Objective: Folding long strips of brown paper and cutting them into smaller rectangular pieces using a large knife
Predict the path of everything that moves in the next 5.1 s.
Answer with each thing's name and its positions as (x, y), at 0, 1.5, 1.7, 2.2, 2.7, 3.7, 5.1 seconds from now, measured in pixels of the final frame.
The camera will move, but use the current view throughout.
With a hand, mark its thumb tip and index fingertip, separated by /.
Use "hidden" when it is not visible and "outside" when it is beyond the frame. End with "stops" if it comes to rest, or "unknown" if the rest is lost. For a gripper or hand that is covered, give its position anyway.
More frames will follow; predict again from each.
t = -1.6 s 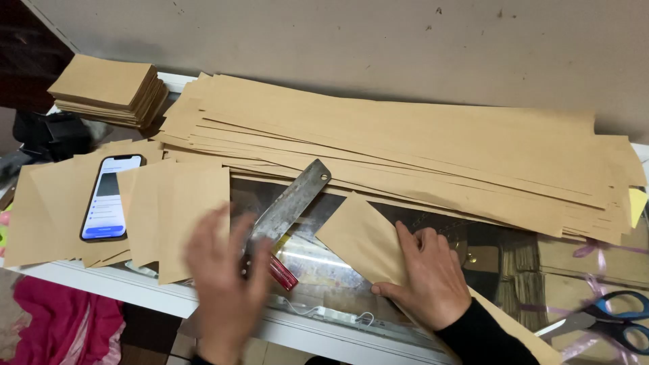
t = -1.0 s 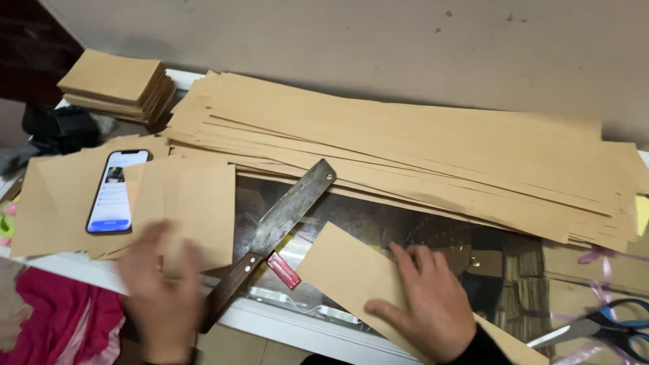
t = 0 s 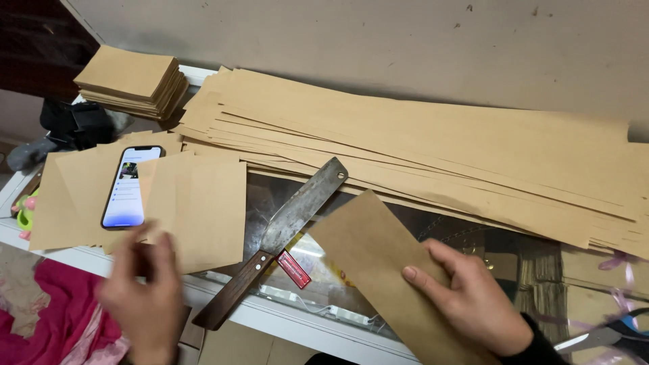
red lighter: (293, 270) (293, 270) (293, 270) (293, 270) (293, 270) (293, 270) (315, 262)
short brown paper strip: (401, 279) (392, 265) (393, 266) (395, 265) (395, 265) (395, 267) (408, 272)
left hand: (162, 235)/(151, 226) (399, 299)/(411, 260) (407, 301)/(416, 262) (427, 309)/(416, 259) (362, 272)/(363, 233) (365, 277)/(363, 235) (329, 272)/(313, 254)
right hand: (405, 272)/(403, 268) (450, 276)/(446, 285) (447, 275)/(443, 287) (440, 276)/(448, 289) (442, 278)/(453, 290) (443, 279)/(457, 293) (359, 292)/(368, 263)

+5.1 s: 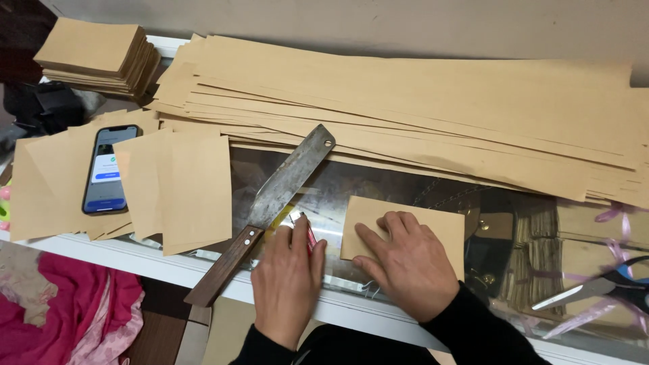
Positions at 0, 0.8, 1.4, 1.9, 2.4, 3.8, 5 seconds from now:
large knife with wooden handle: (266, 211) (266, 211) (266, 211) (266, 211) (266, 211) (266, 211) (277, 240)
red lighter: (308, 233) (341, 210) (346, 190) (337, 243) (306, 252) hidden (308, 265)
short brown paper strip: (404, 236) (402, 235) (401, 236) (402, 236) (398, 236) (384, 264) (440, 227)
left hand: (322, 242)/(304, 224) (340, 218)/(342, 215) (343, 201)/(347, 196) (333, 252)/(337, 244) (307, 261)/(300, 226) (332, 243)/(335, 249) (278, 266)/(260, 237)
right hand: (354, 259)/(362, 230) (352, 267)/(360, 225) (350, 284)/(358, 225) (347, 286)/(358, 225) (407, 256)/(425, 196) (394, 280)/(393, 281) (447, 233)/(436, 240)

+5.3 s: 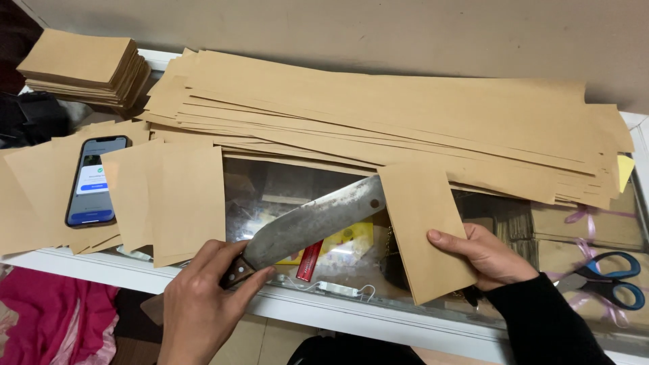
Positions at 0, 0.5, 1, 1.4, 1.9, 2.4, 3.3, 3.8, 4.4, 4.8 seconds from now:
large knife with wooden handle: (267, 246) (277, 250) (313, 242) (314, 248) (295, 256) (319, 250) (321, 251) (299, 259) (316, 252) (304, 255)
short brown paper strip: (427, 233) (417, 238) (392, 256) (398, 257) (411, 256) (400, 262) (399, 270) (412, 269) (405, 279) (407, 279)
left hand: (270, 272)/(249, 247) (280, 278)/(259, 248) (319, 262)/(295, 237) (318, 267)/(296, 244) (297, 280)/(274, 252) (322, 273)/(299, 245) (326, 274)/(302, 244) (300, 284)/(277, 247) (314, 276)/(294, 242) (305, 282)/(281, 248)
right hand: (433, 237)/(423, 244) (425, 245)/(418, 252) (400, 267)/(391, 271) (407, 267)/(398, 272) (420, 265)/(412, 269) (410, 272)/(402, 275) (408, 280)/(397, 282) (422, 279)/(418, 284) (416, 289)/(408, 289) (418, 289)/(415, 293)

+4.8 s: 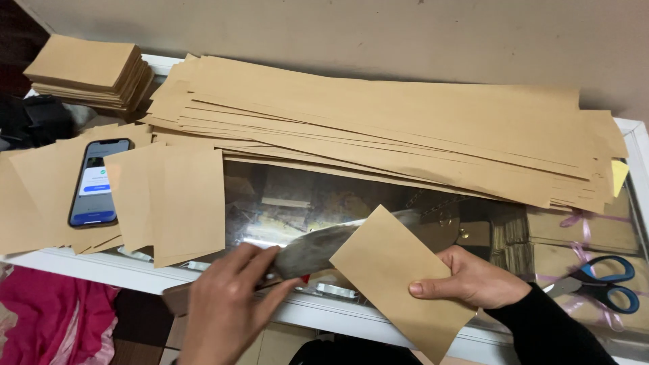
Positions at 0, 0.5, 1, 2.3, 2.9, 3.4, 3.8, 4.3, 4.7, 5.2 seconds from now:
large knife with wooden handle: (300, 257) (313, 253) (245, 240) stops
short brown paper strip: (403, 282) (397, 292) (404, 261) (157, 201) stops
long brown paper strip: hidden hidden hidden hidden hidden hidden hidden (396, 136) (414, 196) (417, 198)
left hand: (301, 283)/(278, 249) (311, 280)/(290, 241) (244, 266)/(219, 249) (118, 236)/(50, 207) (316, 267)/(313, 248) (310, 274)/(307, 263) (317, 270)/(316, 265) (412, 286)/(411, 272) (465, 213)/(468, 209) (417, 207)/(416, 206)
right hand: (413, 292)/(410, 296) (408, 302)/(406, 305) (412, 271)/(404, 279) (377, 231)/(355, 230) (403, 140)/(410, 121) (417, 140)/(414, 142) (542, 150)/(567, 149) (562, 185)/(566, 192) (564, 293)/(558, 316) (581, 280)/(561, 280)

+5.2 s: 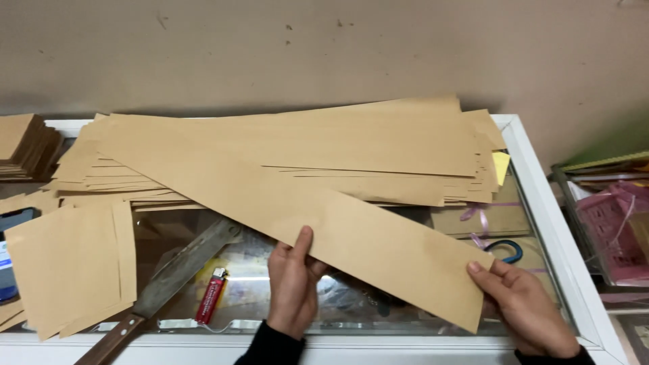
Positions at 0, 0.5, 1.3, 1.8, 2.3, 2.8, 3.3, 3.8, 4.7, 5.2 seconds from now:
long brown paper strip: (314, 218) (282, 178) (288, 181) (342, 211) (257, 219) (330, 251) (269, 216) (278, 191) (293, 200) (279, 190)
long brown paper strip: hidden hidden hidden hidden hidden hidden (351, 240) (336, 216) (291, 234) (313, 227)
left hand: (307, 228)/(309, 226) (282, 184)/(292, 195) (297, 191)/(302, 207) (187, 176)/(179, 170) (152, 160)/(154, 202) (322, 268)/(349, 249) (138, 125)/(145, 184) (130, 146)/(117, 163) (175, 165)/(144, 191) (315, 234)/(316, 180)
right hand: (471, 268)/(459, 271) (453, 191)/(448, 209) (457, 203)/(457, 208) (546, 234)/(539, 244) (458, 251)/(447, 255) (425, 260)/(420, 261) (486, 197)/(479, 204) (533, 182)/(505, 215) (480, 231)/(471, 235) (474, 199)/(460, 191)

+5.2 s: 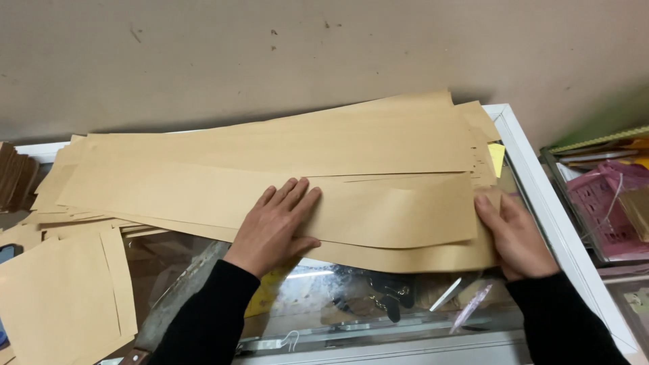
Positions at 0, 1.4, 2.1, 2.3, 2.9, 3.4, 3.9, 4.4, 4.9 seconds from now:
long brown paper strip: (279, 203) (272, 203) (328, 236) (321, 258) (346, 267) (344, 274) stops
long brown paper strip: (330, 254) (334, 204) stops
left hand: (320, 244)/(317, 189) (317, 241)/(312, 202) (192, 223)/(203, 218) (104, 234)/(124, 206) (362, 294)/(395, 262) (394, 313)/(398, 275) (391, 305)/(398, 273) stops
right hand: (479, 198)/(463, 189) (457, 192)/(469, 207) (531, 240)/(509, 245) (539, 248)/(527, 254) (443, 278)/(433, 282) (440, 275)/(443, 287) (441, 278)/(448, 294) (444, 277)/(452, 299) (443, 278)/(446, 299)

